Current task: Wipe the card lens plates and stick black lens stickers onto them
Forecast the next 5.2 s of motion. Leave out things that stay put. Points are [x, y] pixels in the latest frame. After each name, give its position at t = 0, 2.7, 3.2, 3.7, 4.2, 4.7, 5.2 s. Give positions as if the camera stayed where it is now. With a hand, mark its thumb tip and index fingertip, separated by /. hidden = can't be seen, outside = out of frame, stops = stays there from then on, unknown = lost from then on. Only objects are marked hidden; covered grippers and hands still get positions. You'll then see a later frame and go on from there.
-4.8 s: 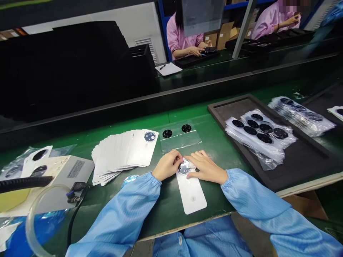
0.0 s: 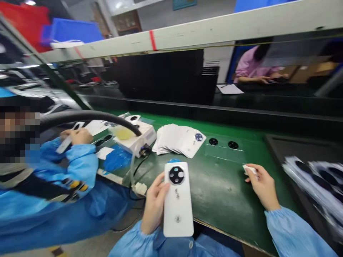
white phone back card with octagonal lens plate: [178, 199] hidden hidden [208, 184] [216, 166] [236, 159] [234, 158]
small white wiping cloth: [250, 171] hidden hidden [151, 106] [249, 138] [260, 145] [250, 145]
right hand: [246, 169]/[247, 166] [105, 116]/[111, 115] [109, 117]/[113, 115] [145, 108]/[150, 111] [235, 138]/[235, 138] [246, 140]/[248, 137] [239, 142]/[239, 138]

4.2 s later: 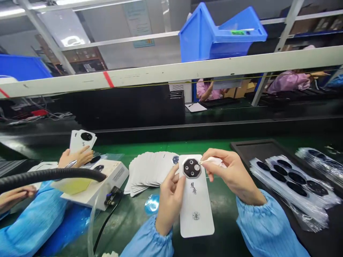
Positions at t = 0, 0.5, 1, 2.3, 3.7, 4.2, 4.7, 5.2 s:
white phone back card with octagonal lens plate: [195, 196] [209, 184] [207, 182] [207, 180] [204, 185] [202, 184] [202, 191] [203, 187]
small white wiping cloth: [213, 162] [222, 167] [215, 168] [218, 171] [219, 180] [229, 175] [239, 174] [234, 178]
left hand: [187, 174]/[183, 163] [202, 168]/[198, 148] [200, 172]/[197, 149] [199, 175]/[198, 151] [195, 175]/[189, 153] [194, 168]/[186, 151] [189, 165]/[183, 151] [193, 167]/[185, 151]
right hand: [202, 165]/[202, 164] [212, 164]/[211, 163] [207, 166]/[206, 163] [210, 169]/[207, 167] [208, 174]/[208, 172] [212, 172]/[213, 171] [223, 173]/[223, 171] [216, 177]/[217, 173]

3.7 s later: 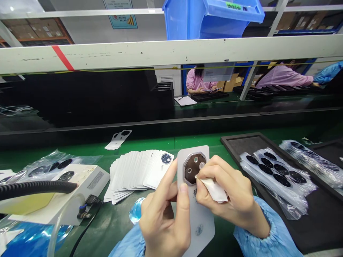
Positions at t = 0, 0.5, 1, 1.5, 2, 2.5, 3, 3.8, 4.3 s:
white phone back card with octagonal lens plate: [197, 202] [194, 201] [194, 210] [195, 205] [200, 207] [200, 213] [201, 214] [205, 211] [207, 212]
small white wiping cloth: [214, 190] [226, 185] [241, 188] [234, 191] [220, 197] [252, 199] [254, 205] [224, 201] [226, 194]
left hand: [185, 186]/[177, 159] [183, 178]/[172, 156] [177, 175]/[169, 155] [182, 178]/[171, 156] [186, 189]/[174, 168] [186, 180]/[174, 160] [190, 180]/[178, 160] [191, 193]/[183, 169] [191, 193]/[183, 170]
right hand: [200, 181]/[200, 181] [205, 181]/[207, 180] [220, 185]/[221, 184] [211, 188]/[212, 185] [205, 187]/[202, 187] [223, 188]/[228, 192] [223, 194]/[227, 195] [206, 187]/[204, 186] [210, 182]/[210, 181]

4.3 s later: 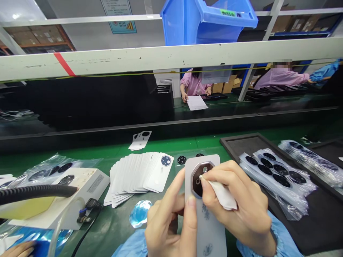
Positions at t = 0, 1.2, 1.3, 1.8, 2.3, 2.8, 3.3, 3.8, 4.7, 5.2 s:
small white wiping cloth: [222, 194] [244, 168] [231, 151] [207, 163] [205, 162] [205, 163] [205, 162] [205, 162] [207, 184] hidden
black octagonal lens sticker: [182, 160] [182, 160] [182, 160] [182, 160] [183, 159] [185, 158] [184, 159] [184, 160] [184, 172] [193, 177]
left hand: [189, 195]/[181, 172] [195, 184]/[183, 159] [196, 188]/[184, 164] [189, 197]/[184, 179] [184, 158]/[180, 155] [184, 158]/[180, 154] [189, 161]/[186, 157] [190, 161]/[186, 155] [178, 174]/[182, 170] [193, 198]/[192, 180]
right hand: [207, 183]/[207, 182] [233, 161]/[232, 161] [225, 150]/[224, 150] [201, 165]/[202, 159] [200, 166]/[200, 159] [199, 166]/[199, 159] [199, 166]/[200, 159] [200, 166]/[200, 159] [202, 201]/[198, 177] [200, 204]/[196, 183]

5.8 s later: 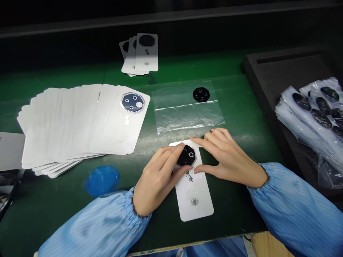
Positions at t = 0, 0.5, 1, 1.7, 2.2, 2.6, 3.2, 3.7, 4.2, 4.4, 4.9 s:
black octagonal lens sticker: [186, 156] [186, 155] [186, 154] [186, 155] [185, 154] [185, 152] [186, 149] [186, 146] stops
left hand: [187, 168]/[187, 145] [187, 168]/[186, 146] [187, 167]/[188, 145] [185, 165]/[186, 145] [185, 163]/[186, 145] [185, 161]/[187, 142] [184, 161]/[188, 142] [184, 162]/[189, 141] stops

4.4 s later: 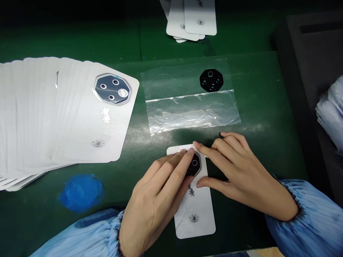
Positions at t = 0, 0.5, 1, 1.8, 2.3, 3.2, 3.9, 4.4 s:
white phone back card with octagonal lens plate: [192, 191] [192, 191] [192, 191] [192, 191] [191, 199] [202, 123] outside outside
small white wiping cloth: hidden hidden [218, 157] [202, 176] [222, 162] [245, 127] [264, 90] [278, 63]
black octagonal lens sticker: [191, 164] [191, 163] [190, 168] [176, 175] [161, 216] [181, 78] outside hidden
left hand: [186, 177]/[194, 150] [186, 177]/[190, 147] [186, 178]/[189, 147] [188, 187]/[178, 149] [186, 189]/[172, 147] [172, 162]/[166, 127] [184, 163]/[189, 158] [116, 127]/[90, 97]
right hand: [198, 183]/[195, 144] [199, 183]/[195, 144] [198, 182]/[191, 148] [200, 186]/[180, 171] [202, 166]/[201, 135] [223, 120]/[218, 123] outside [254, 58]/[251, 59]

